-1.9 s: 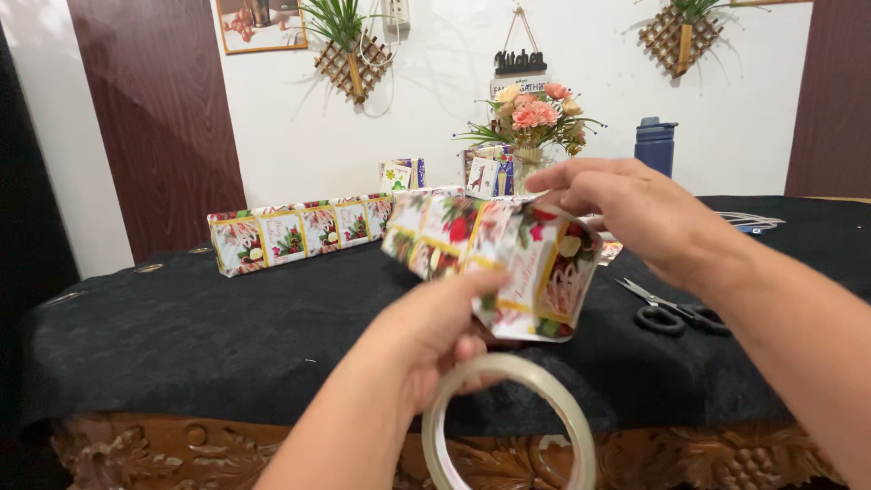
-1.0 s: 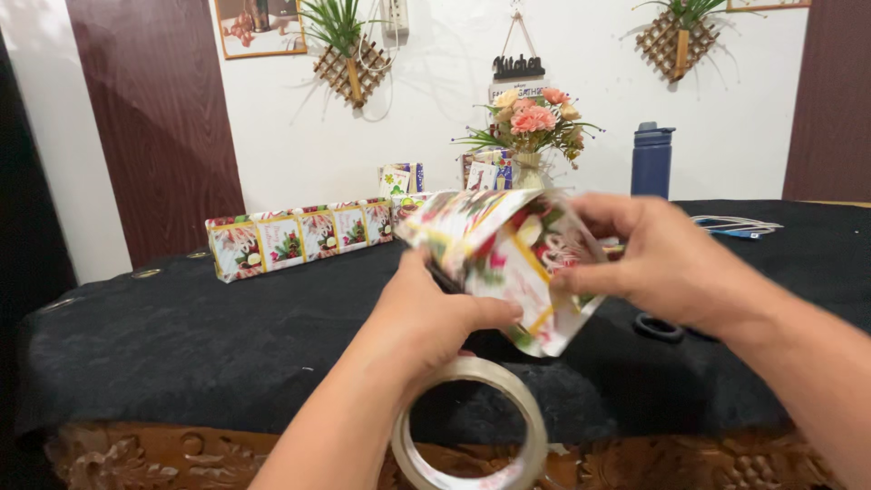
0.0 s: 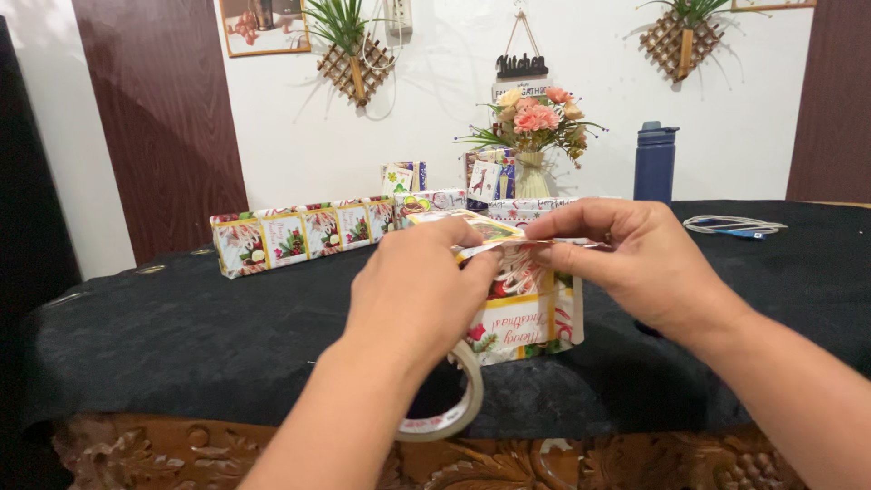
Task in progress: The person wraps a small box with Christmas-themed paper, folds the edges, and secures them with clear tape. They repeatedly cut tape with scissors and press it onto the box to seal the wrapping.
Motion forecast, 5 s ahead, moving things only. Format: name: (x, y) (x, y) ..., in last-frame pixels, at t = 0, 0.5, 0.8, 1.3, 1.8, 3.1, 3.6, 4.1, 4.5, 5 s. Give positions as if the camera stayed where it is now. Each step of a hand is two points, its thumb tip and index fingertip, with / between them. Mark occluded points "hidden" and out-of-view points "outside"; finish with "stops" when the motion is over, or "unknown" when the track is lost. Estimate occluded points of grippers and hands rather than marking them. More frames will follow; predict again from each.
roll of clear tape: (429, 385) (439, 388) (437, 389) (400, 388) (399, 393) (398, 393) (409, 386) (409, 374) stops
left hand: (490, 258)/(476, 247) (496, 251)/(488, 244) (493, 257)/(479, 241) (481, 268)/(467, 239) (483, 276)/(472, 256) (487, 278)/(478, 255) (503, 261)/(473, 253) (509, 254)/(491, 226) (508, 266)/(497, 248) (505, 270)/(485, 247)
right hand: (544, 250)/(532, 229) (546, 314)/(529, 261) (565, 284)/(560, 234) (563, 258)/(538, 243) (557, 258)/(537, 250) (527, 277)/(531, 258) (528, 278)/(539, 266) (529, 276)/(539, 268) (536, 321)/(556, 225) (541, 279)/(542, 238)

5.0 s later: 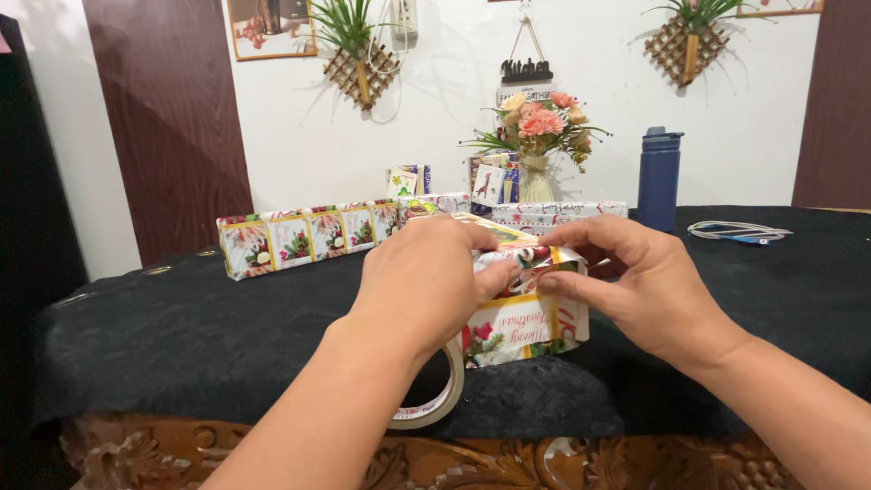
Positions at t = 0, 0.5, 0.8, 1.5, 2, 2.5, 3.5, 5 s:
roll of clear tape: (412, 377) (413, 378) (412, 378) (413, 380) (408, 430) (395, 406) (401, 381) (411, 396)
left hand: (511, 275)/(490, 252) (513, 276)/(492, 248) (514, 275)/(496, 246) (507, 272)/(501, 247) (459, 300)/(435, 302) (464, 269)/(443, 277) (471, 271)/(467, 260) (490, 280)/(487, 261)
right hand: (546, 284)/(547, 243) (566, 258)/(577, 265) (564, 257)/(574, 264) (543, 244)/(533, 223) (494, 263)/(496, 258) (491, 263)/(502, 263) (530, 256)/(517, 247) (526, 277)/(527, 263)

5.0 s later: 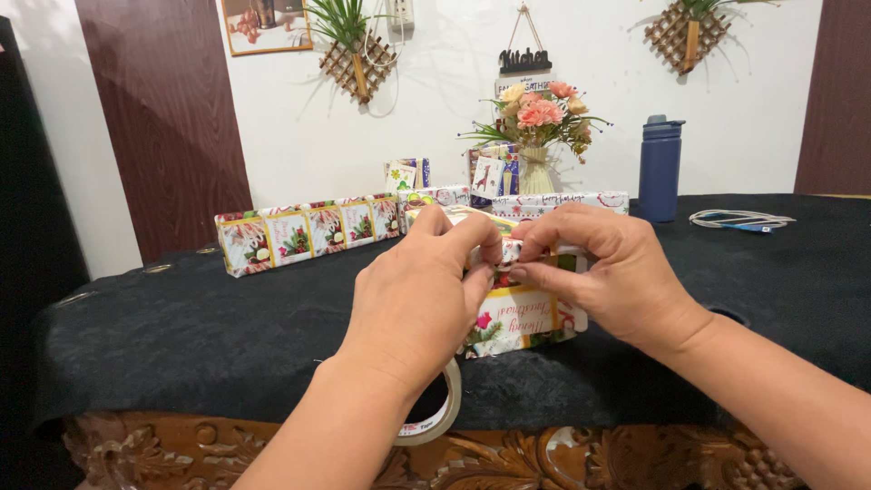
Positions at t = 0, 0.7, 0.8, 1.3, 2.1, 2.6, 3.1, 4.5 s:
small box wrapped in Christmas paper: (506, 280) (501, 276) (499, 274) (492, 269) (501, 271) stops
roll of clear tape: (411, 392) (401, 382) (400, 378) (411, 357) (569, 338) (536, 324) (480, 336) (484, 383)
black-handled scissors: (724, 317) (724, 317) (724, 317) (724, 317) (724, 317) (664, 303) (710, 265) (663, 300)
left hand: (489, 274)/(486, 255) (471, 261)/(478, 251) (473, 258)/(477, 248) (468, 171)/(447, 193) (496, 173)/(455, 95) (521, 223)/(502, 114) (482, 250)/(484, 132) (450, 131)/(469, 132)
right hand: (526, 270)/(527, 256) (545, 249)/(535, 260) (544, 249)/(532, 260) (520, 237)/(547, 234) (562, 305)/(528, 300) (665, 304)/(715, 315) (720, 287)/(754, 295) (658, 295)/(681, 295)

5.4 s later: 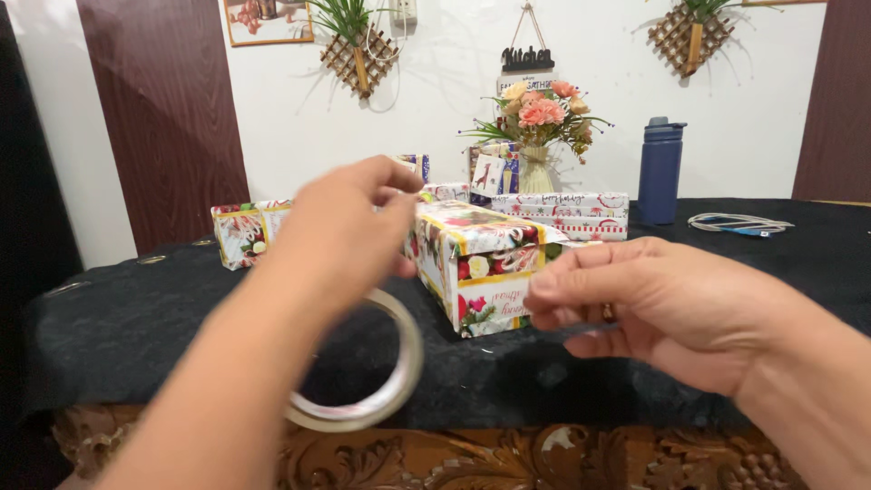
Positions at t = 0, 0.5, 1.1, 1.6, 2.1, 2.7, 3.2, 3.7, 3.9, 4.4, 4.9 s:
roll of clear tape: (350, 359) (399, 333) (408, 330) (408, 344) (400, 340) (402, 341) (408, 320) (411, 310) (474, 319) (577, 341) (583, 360)
black-handled scissors: (676, 306) (693, 310) stops
left hand: (409, 198)/(419, 183) (477, 219)/(492, 223) (502, 236)/(481, 232) (485, 280)/(480, 230) (493, 258)/(483, 230) (490, 259)/(481, 235) (500, 230)/(481, 223) (452, 141)/(446, 185) (434, 83)/(449, 141) (509, 86)/(515, 106) outside
right hand: (534, 274)/(537, 295) (519, 247)/(521, 257) (520, 251)/(517, 259) (521, 256)/(515, 265) (512, 250)/(515, 272) (504, 253)/(513, 287) (507, 269)/(525, 311) (537, 266)/(536, 296) (569, 262)/(539, 253) (556, 267)/(546, 193) (577, 258)/(519, 243)

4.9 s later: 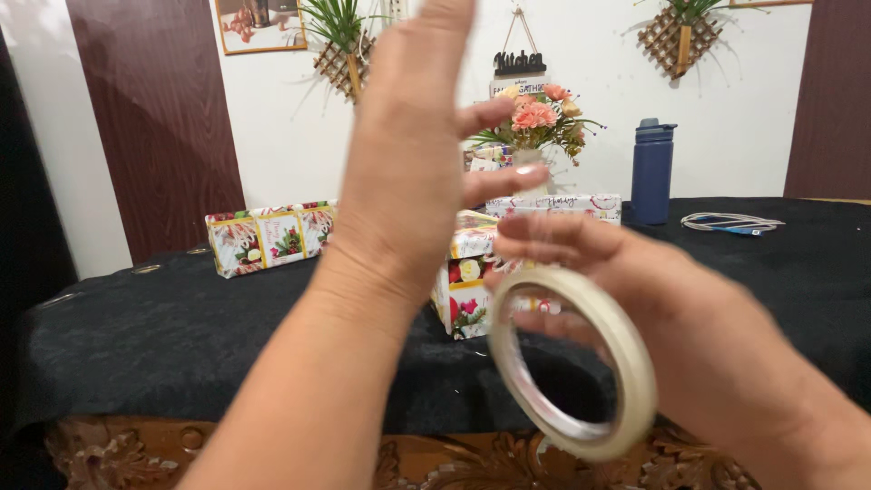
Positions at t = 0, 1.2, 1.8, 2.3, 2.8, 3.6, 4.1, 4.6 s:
roll of clear tape: (572, 362) (572, 377) (551, 366) (554, 360) (564, 370) (513, 351) (466, 365) (476, 395)
black-handled scissors: (680, 311) (680, 311) (680, 311) (680, 311) (680, 311) (710, 267) (665, 297) (650, 291)
left hand: outside (555, 220)/(546, 213) (526, 177)/(538, 195) (510, 172)/(536, 186) (496, 151)/(512, 172) (520, 257)/(519, 196) (494, 264)/(500, 195) (511, 297)/(519, 201)
right hand: (565, 261)/(509, 246) (583, 230)/(560, 261) (593, 224)/(547, 223) (548, 299)/(540, 256) (553, 319)/(550, 316) (698, 276)/(735, 289) (687, 322)/(713, 350) (655, 324)/(690, 332)

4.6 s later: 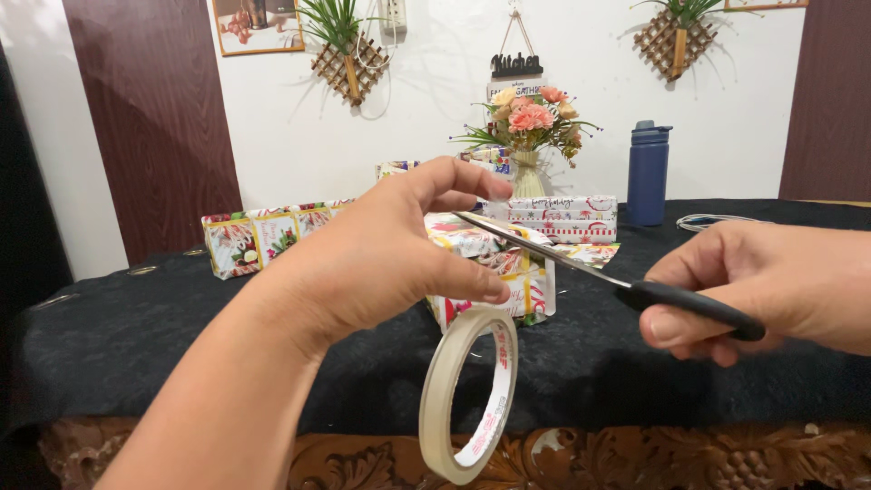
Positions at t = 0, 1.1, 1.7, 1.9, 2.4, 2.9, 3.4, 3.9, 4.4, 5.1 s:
small box wrapped in Christmas paper: (487, 269) (487, 269) (487, 269) (487, 269) (461, 272) (461, 275) (462, 270) stops
roll of clear tape: (468, 395) (469, 407) (434, 407) (396, 399) (389, 357) (390, 363) (391, 364) (378, 377) stops
black-handled scissors: (640, 291) (670, 321) stops
left hand: (501, 298)/(509, 203) (492, 318)/(494, 172) (458, 327)/(485, 244) (413, 311)/(422, 252) (440, 221)/(454, 230) (457, 248)/(450, 240) (456, 252)/(446, 242) (453, 279)/(443, 243) (450, 274)/(444, 245) (462, 275)/(444, 246)
right hand: (645, 324)/(680, 331) (528, 163)/(517, 207) (503, 234)/(509, 253) (503, 285)/(511, 301) (479, 256)/(477, 270) (473, 257)/(469, 273) (464, 269)/(467, 285) (466, 266)/(475, 284) (463, 267)/(469, 293) (468, 277)/(490, 312)

